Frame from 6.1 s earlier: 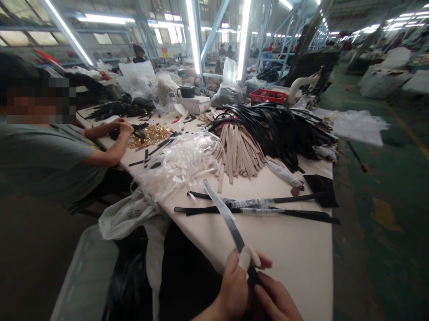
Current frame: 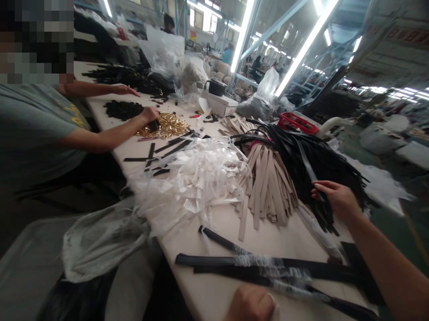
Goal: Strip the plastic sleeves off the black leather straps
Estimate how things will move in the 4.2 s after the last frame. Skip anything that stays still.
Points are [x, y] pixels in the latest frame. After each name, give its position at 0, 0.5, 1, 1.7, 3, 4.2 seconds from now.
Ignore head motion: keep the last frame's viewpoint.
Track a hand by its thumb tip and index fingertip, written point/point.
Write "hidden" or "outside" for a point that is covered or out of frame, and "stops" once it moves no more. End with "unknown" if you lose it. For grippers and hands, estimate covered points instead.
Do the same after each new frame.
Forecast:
black leather strap: [318, 189] [322, 242] outside hidden outside outside
clear plastic sleeve: hidden hidden [206, 224] [223, 270] [229, 276] [230, 276]
left hand: [275, 306]/[269, 313] [228, 270]/[233, 263] [209, 246]/[208, 244] [233, 298]/[232, 296] [239, 294]/[240, 296] [240, 294]/[234, 284]

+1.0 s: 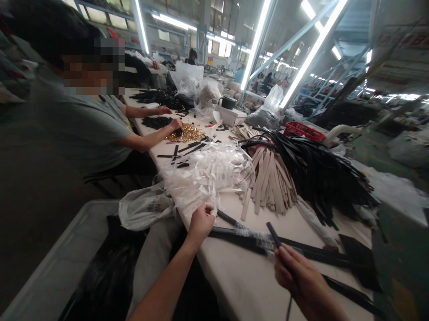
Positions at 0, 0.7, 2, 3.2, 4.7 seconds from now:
black leather strap: [288, 278] hidden [255, 302] [264, 310] [268, 317]
clear plastic sleeve: [214, 198] [225, 228] [230, 232] [230, 232] [241, 250]
left hand: [216, 213]/[216, 212] [232, 245]/[231, 247] [236, 242]/[237, 246] [236, 243]/[233, 239] [251, 249]/[248, 244]

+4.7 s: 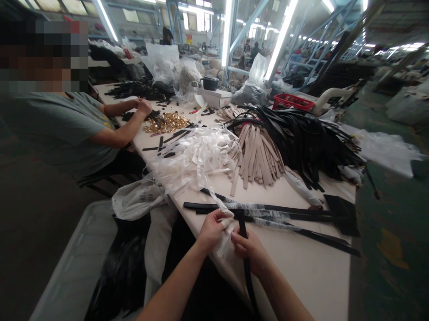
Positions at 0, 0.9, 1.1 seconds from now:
left hand: [233, 219]/[232, 216] [228, 215]/[230, 209] [225, 210]/[225, 206]

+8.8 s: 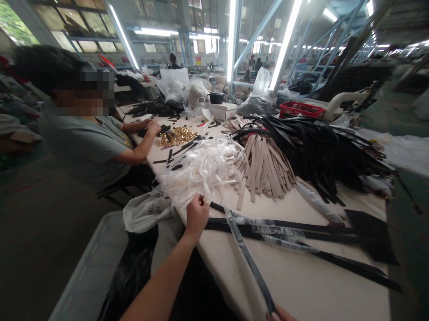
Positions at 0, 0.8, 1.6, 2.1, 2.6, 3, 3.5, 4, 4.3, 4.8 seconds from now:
black leather strap: hidden [238, 263] [241, 266] [243, 272] [241, 271] [246, 282] [248, 287] [250, 288] [252, 290] [253, 291]
clear plastic sleeve: hidden [227, 232] [232, 227] [233, 224] [233, 225] [238, 230] [237, 232] stops
left hand: [214, 202]/[213, 204] [232, 234]/[240, 246] [236, 238]/[245, 245] [234, 227]/[240, 229] [231, 220]/[240, 221] [235, 227]/[242, 225] [235, 225]/[241, 224] [237, 220]/[241, 221] [244, 235]/[248, 240] [240, 226]/[242, 229]

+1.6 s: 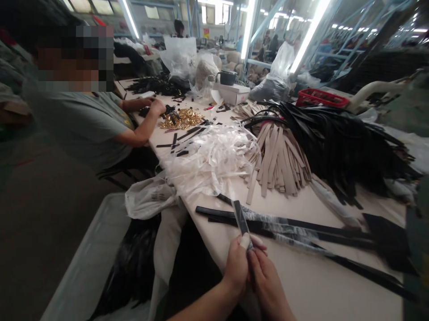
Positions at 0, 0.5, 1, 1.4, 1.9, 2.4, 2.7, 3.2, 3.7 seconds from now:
black leather strap: [253, 265] [254, 272] [254, 272] [259, 284] [261, 289] [264, 291] [264, 292] [267, 294] [267, 297]
clear plastic sleeve: [242, 223] [243, 219] [245, 222] [249, 227] [249, 229] [252, 233] [252, 229] [251, 231] [248, 237]
left hand: [248, 235]/[257, 243] [246, 224]/[251, 225] [245, 217]/[252, 218] [248, 224]/[254, 222] [249, 222]/[254, 220] [251, 218]/[253, 217] [256, 233]/[259, 238] [254, 224]/[254, 226] [251, 235]/[253, 232]
right hand: [250, 250]/[244, 255] [249, 249]/[245, 261] [249, 244]/[243, 257] [251, 246]/[246, 259] [252, 246]/[247, 258] [254, 244]/[249, 256] [252, 246]/[250, 259] [253, 245]/[249, 255] [252, 237]/[245, 242]

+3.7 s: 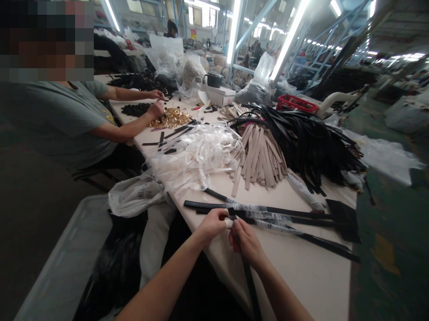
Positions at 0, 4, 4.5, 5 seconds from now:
black leather strap: [247, 270] [286, 216] [303, 247] [259, 211]
clear plastic sleeve: [233, 223] [265, 229] [273, 250] [252, 210]
left hand: [235, 220]/[237, 218] [271, 240]/[275, 243] [265, 259]/[256, 267] [235, 212]/[243, 202]

